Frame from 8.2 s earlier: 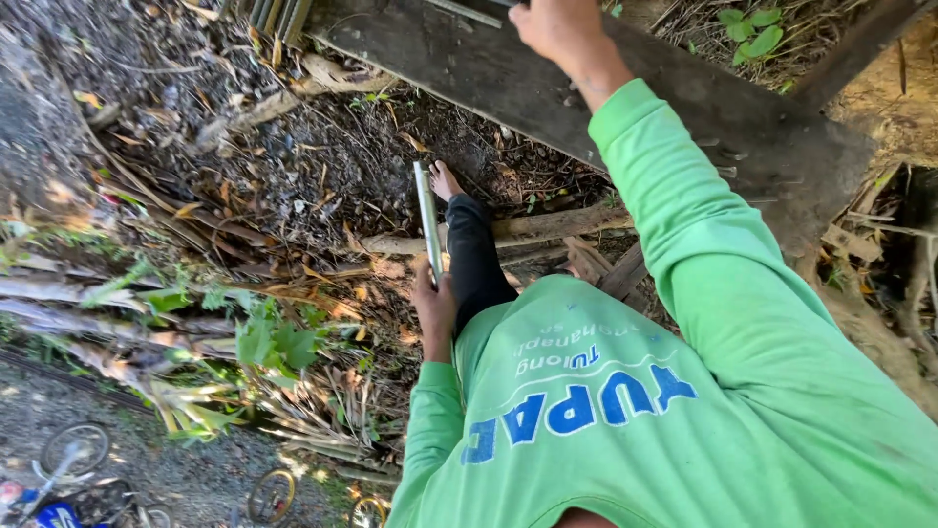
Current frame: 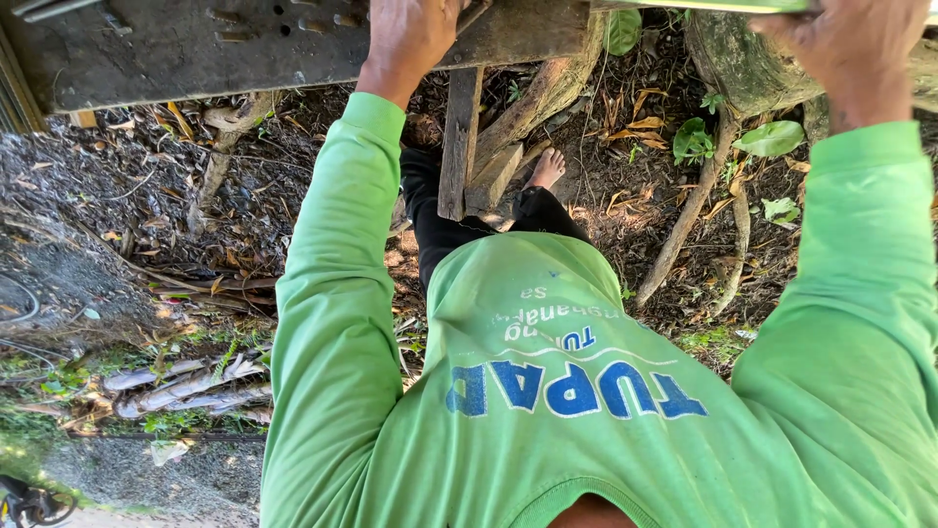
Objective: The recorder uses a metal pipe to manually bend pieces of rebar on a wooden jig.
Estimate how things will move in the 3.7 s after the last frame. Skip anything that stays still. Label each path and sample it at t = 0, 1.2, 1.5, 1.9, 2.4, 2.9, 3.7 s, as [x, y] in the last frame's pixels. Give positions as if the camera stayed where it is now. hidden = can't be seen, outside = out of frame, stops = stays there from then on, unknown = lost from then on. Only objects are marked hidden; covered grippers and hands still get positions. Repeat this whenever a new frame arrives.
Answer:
long shiny metal pipe: [703, 4] hidden hidden [611, 89] [601, 99] [585, 109] [530, 179]

